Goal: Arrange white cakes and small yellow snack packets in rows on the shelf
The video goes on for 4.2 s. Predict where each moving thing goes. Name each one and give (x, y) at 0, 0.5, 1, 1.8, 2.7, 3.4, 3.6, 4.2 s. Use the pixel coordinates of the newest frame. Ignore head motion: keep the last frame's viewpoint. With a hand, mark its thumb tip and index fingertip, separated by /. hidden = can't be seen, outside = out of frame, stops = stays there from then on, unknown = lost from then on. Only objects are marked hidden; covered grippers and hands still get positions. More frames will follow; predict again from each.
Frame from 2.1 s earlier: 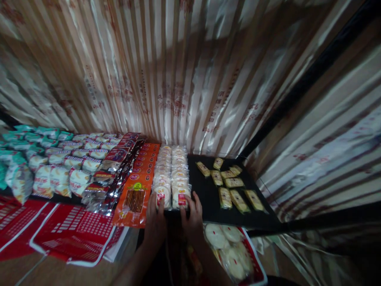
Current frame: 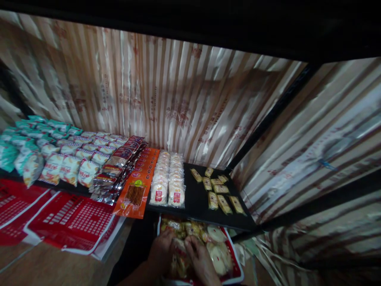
round white cake in clear wrapper with red label: (178, 248) (181, 236) (173, 221) (159, 198) (161, 194) stops
left hand: (174, 239)/(177, 244) (171, 226)/(171, 213) (165, 216)/(165, 210) (159, 204)/(156, 191) (161, 199)/(159, 187) (162, 197)/(160, 186) (163, 197)/(160, 187) (176, 229)/(183, 222)
right hand: (186, 241)/(185, 247) (187, 233)/(183, 229) (179, 220)/(178, 216) (163, 203)/(163, 209) (176, 199)/(177, 191) (176, 199)/(177, 191) (177, 199)/(177, 191) (204, 236)/(201, 229)

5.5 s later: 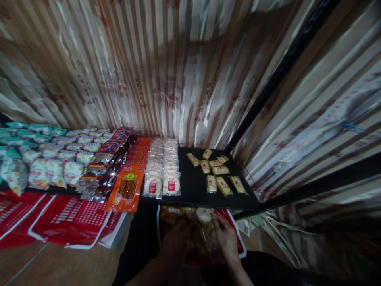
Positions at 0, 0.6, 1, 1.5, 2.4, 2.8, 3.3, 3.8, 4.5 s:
round white cake in clear wrapper with red label: hidden (180, 228) (174, 221) (173, 213) (172, 196) (171, 190) (172, 188) stops
left hand: (183, 240)/(191, 229) (170, 232)/(177, 220) (169, 223)/(171, 213) (166, 211)/(164, 199) (163, 202)/(162, 187) (165, 208)/(169, 196) (168, 209)/(171, 194) (168, 206)/(170, 192) (195, 250)/(202, 238)
right hand: (213, 217)/(211, 215) (185, 219)/(183, 217) (182, 224)/(182, 222) (179, 210)/(178, 212) (176, 197)/(178, 198) (176, 193)/(177, 192) (177, 191)/(179, 188) (176, 190)/(179, 187) (219, 231)/(221, 223)

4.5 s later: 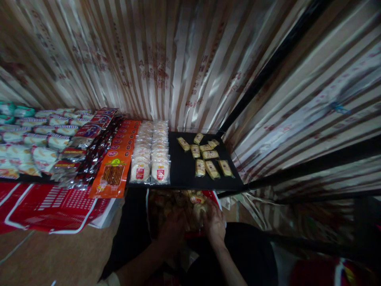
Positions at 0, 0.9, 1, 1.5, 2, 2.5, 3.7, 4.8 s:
round white cake in clear wrapper with red label: hidden hidden hidden (166, 204) (161, 194) (161, 178) (161, 174) (162, 174)
left hand: (181, 228)/(189, 217) (182, 223)/(184, 204) (181, 219)/(182, 204) (161, 211)/(164, 208) (155, 202)/(155, 190) (154, 195)/(154, 180) (158, 189)/(156, 175) (179, 230)/(186, 215)
right hand: (205, 210)/(207, 202) (197, 207)/(191, 202) (191, 206)/(184, 203) (169, 203)/(167, 190) (166, 194)/(167, 191) (166, 177)/(168, 176) (167, 174)/(169, 171) (199, 214)/(199, 205)

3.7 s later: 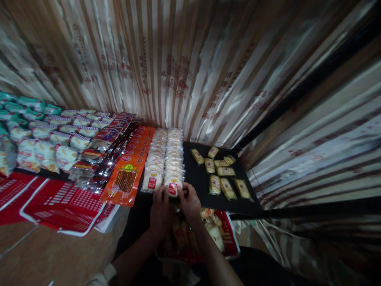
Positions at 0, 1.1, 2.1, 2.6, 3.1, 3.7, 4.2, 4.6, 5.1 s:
round white cake in clear wrapper with red label: hidden hidden (171, 224) (162, 206) (152, 189) stops
left hand: (169, 203)/(168, 187) (189, 253)/(197, 237) (164, 227)/(165, 225) (154, 213)/(150, 196) (153, 200)/(147, 185) (152, 197)/(150, 184) (154, 191)/(152, 182) (154, 197)/(152, 185) (171, 243)/(178, 235)
right hand: (180, 187)/(181, 185) (210, 237)/(209, 226) (179, 228)/(180, 218) (169, 211)/(170, 212) (157, 192)/(157, 196) (174, 193)/(176, 184) (174, 192)/(176, 186) (188, 212)/(186, 205) (202, 237)/(209, 228)

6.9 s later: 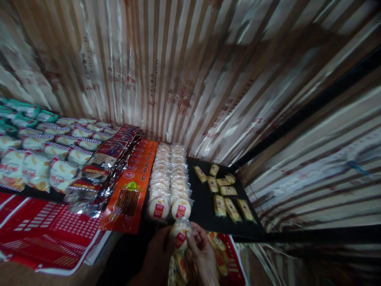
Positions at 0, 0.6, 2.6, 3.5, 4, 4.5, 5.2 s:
round white cake in clear wrapper with red label: (159, 209) (159, 209) (159, 209) (159, 209) (159, 209) (158, 204) (159, 198)
round white cake in clear wrapper with red label: (180, 236) (182, 221) (185, 204) (182, 195) (182, 203) stops
left hand: (176, 236)/(178, 230) (169, 238)/(173, 222) (180, 149)/(180, 148) unknown
right hand: (190, 233)/(190, 225) (187, 216)/(188, 210) (179, 210)/(185, 201) (179, 203)/(176, 193) (168, 224)/(165, 217) (156, 223)/(150, 215) (158, 220)/(152, 206)

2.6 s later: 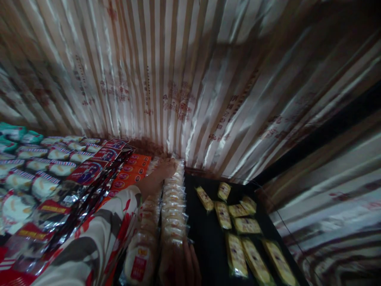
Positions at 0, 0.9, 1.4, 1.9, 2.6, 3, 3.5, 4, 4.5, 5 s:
round white cake in clear wrapper with red label: (141, 261) (141, 261) (141, 261) (137, 254) (140, 243) stops
round white cake in clear wrapper with red label: (175, 256) (172, 239) (173, 251) (172, 252) (172, 252) (172, 252) (172, 252) (172, 252) (172, 252) (167, 250)
right hand: (168, 265)/(175, 251) (168, 253)/(163, 236) outside/(145, 278) outside/(126, 272) (136, 282)/(128, 257) (134, 282)/(127, 257) outside outside outside/(191, 282) (172, 257)/(181, 230)

